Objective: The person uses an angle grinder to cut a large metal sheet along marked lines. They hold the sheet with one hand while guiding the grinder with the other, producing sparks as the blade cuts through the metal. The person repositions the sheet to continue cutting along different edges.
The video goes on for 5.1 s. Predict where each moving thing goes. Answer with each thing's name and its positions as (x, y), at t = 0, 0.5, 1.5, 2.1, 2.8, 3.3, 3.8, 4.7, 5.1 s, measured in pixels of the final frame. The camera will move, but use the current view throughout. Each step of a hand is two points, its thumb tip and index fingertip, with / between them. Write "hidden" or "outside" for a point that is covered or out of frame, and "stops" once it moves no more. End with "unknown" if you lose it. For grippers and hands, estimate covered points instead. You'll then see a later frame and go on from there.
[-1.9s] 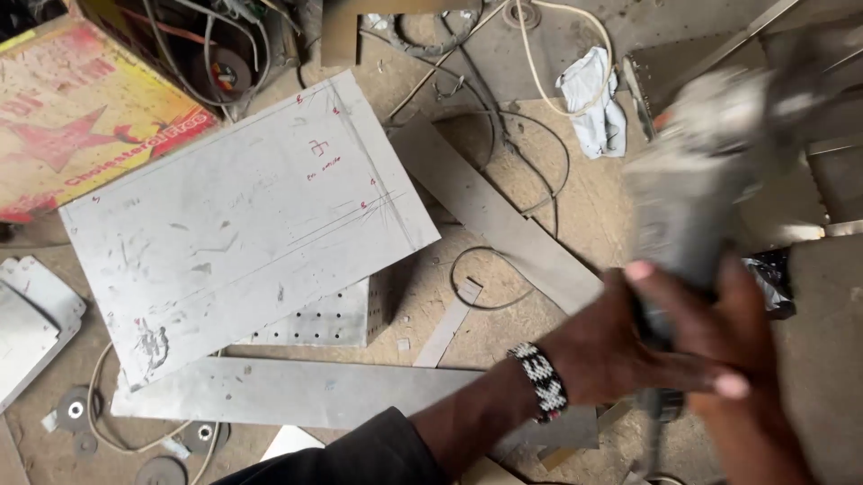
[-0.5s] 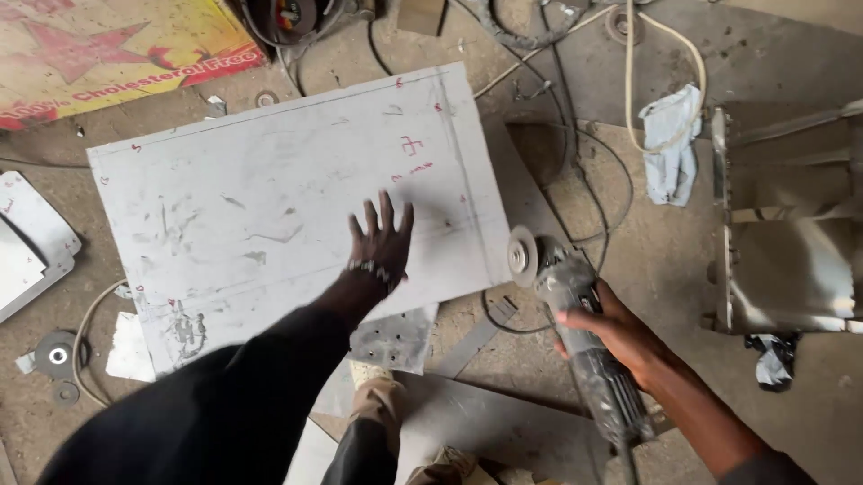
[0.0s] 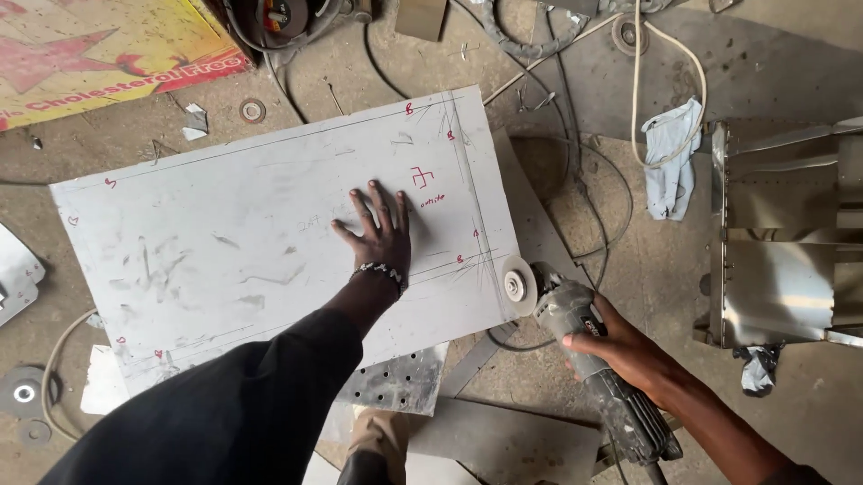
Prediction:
angle grinder: (591, 350) (605, 372) (599, 409) (594, 396) (590, 380) (585, 369) (589, 385) (582, 393) (578, 394)
large marked metal sheet: (290, 242) (310, 291) (335, 297) (313, 282) (310, 284) (306, 286) (305, 288) (295, 300) (290, 301)
left hand: (397, 267)/(399, 201) (404, 285)/(404, 209) (422, 321)/(406, 225) (405, 295)/(400, 222) (392, 274)/(398, 225) (392, 273)/(394, 225) (390, 273)/(391, 226) (381, 265)/(381, 226) (380, 266)/(380, 227)
right hand: (566, 342)/(585, 288) (591, 361)/(605, 299) (565, 403)/(585, 335) (564, 390)/(582, 327) (566, 368)/(582, 313) (555, 361)/(575, 301) (559, 374)/(581, 314) (551, 389)/(574, 325) (548, 384)/(570, 321)

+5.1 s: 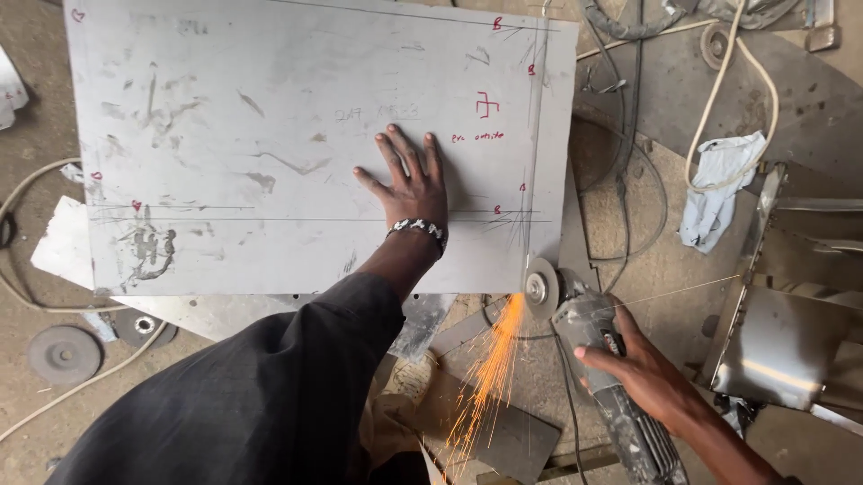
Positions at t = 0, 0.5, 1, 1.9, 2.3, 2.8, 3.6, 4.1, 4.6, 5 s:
angle grinder: (604, 366) (603, 350) (608, 341) (607, 322) (606, 332) (607, 318) (606, 302) (601, 314) (603, 303) (605, 297)
left hand: (413, 177)/(425, 133) (412, 173)/(423, 131) (409, 175)/(419, 132) (410, 193)/(419, 137) (406, 171)/(415, 130) (403, 174)/(412, 129) (405, 194)/(412, 137) (404, 191)/(407, 137) stops
right hand: (578, 344)/(610, 290) (576, 332)/(615, 279) (579, 321)/(618, 268) (577, 316)/(616, 265) (577, 314)/(615, 261) (578, 297)/(617, 243) (576, 281)/(615, 231) (575, 292)/(614, 241) (573, 282)/(612, 231) (576, 275)/(614, 225)

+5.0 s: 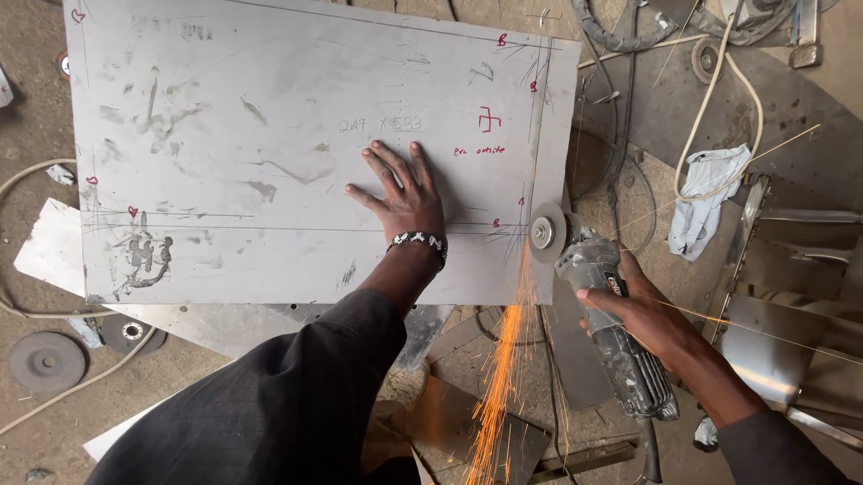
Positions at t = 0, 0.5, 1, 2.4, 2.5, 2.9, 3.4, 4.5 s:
angle grinder: (608, 310) (607, 299) (606, 281) (612, 278) (614, 276) (614, 263) (614, 291) (609, 270)
right hand: (582, 289)/(617, 239) (581, 274)/(614, 227) (580, 264)/(613, 218) (597, 257)/(631, 210) (600, 256)/(634, 211) (588, 240)/(633, 195) (581, 261)/(612, 212) (582, 251)/(625, 208)

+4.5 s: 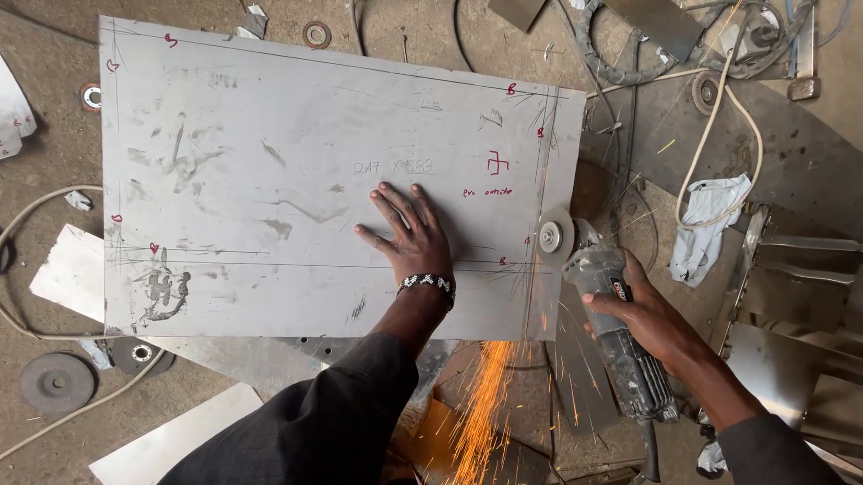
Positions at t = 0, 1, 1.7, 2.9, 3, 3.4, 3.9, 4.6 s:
angle grinder: (611, 317) (619, 282) (619, 264) (611, 293) (614, 287) (614, 275) (618, 264) (622, 238)
right hand: (585, 300)/(627, 255) (595, 262)/(637, 218) (593, 254)/(638, 210) (597, 266)/(636, 223) (591, 264)/(634, 221) (589, 254)/(636, 211) (596, 239)/(640, 199) (598, 215)/(639, 174)

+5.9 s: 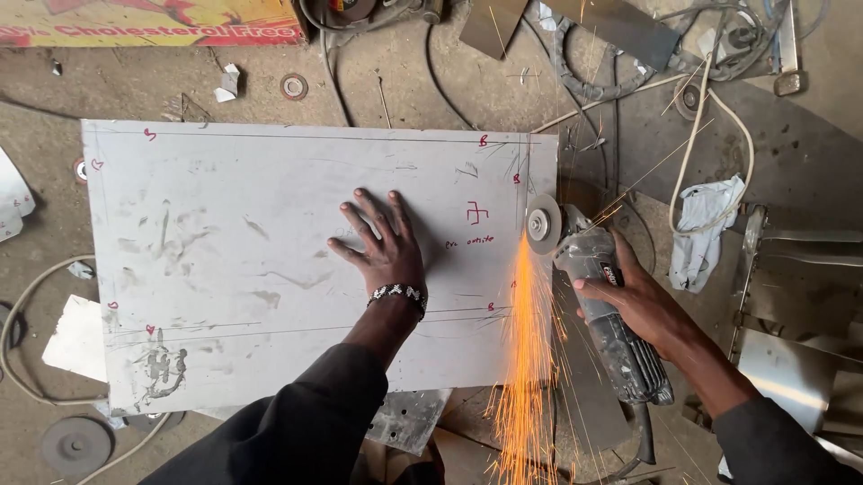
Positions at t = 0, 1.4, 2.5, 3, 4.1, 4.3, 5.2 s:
angle grinder: (603, 298) (598, 272) (593, 291) (601, 271) (600, 237) (601, 234) (599, 204)
right hand: (587, 280)/(621, 231) (569, 256)/(607, 201) (565, 273)/(603, 216) (570, 256)/(607, 199) (562, 225)/(608, 170) (571, 218)/(611, 170) (577, 185)/(615, 141)

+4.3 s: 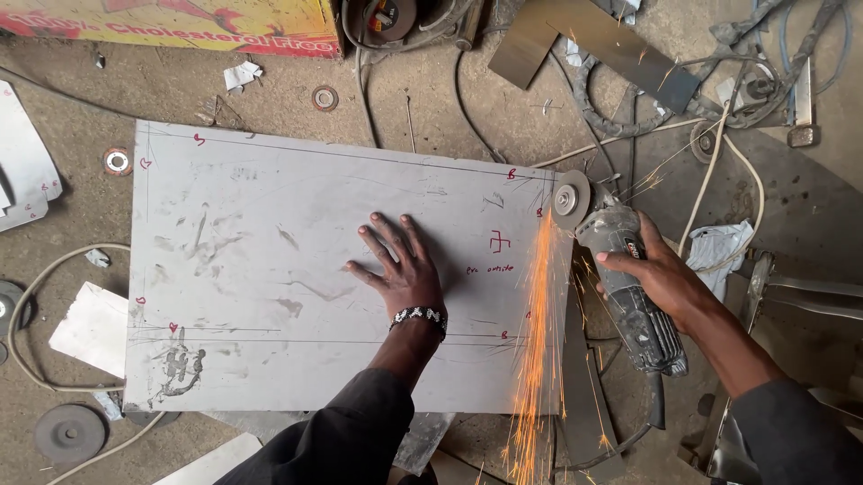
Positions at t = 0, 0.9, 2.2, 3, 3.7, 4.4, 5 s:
angle grinder: (624, 273) (622, 243) (624, 273) (623, 265) (623, 253) (621, 235) (636, 389)
left hand: (405, 277)/(403, 221) (403, 274)/(401, 219) (403, 270)/(399, 221) (400, 277)/(399, 222) (395, 259)/(395, 218) (397, 261)/(396, 220) (367, 220)/(341, 158)
right hand: (598, 257)/(637, 212) (604, 224)/(642, 184) (598, 259)/(636, 213) (614, 248)/(648, 206) (600, 234)/(642, 191) (598, 222)/(633, 175) (627, 372)/(641, 323)

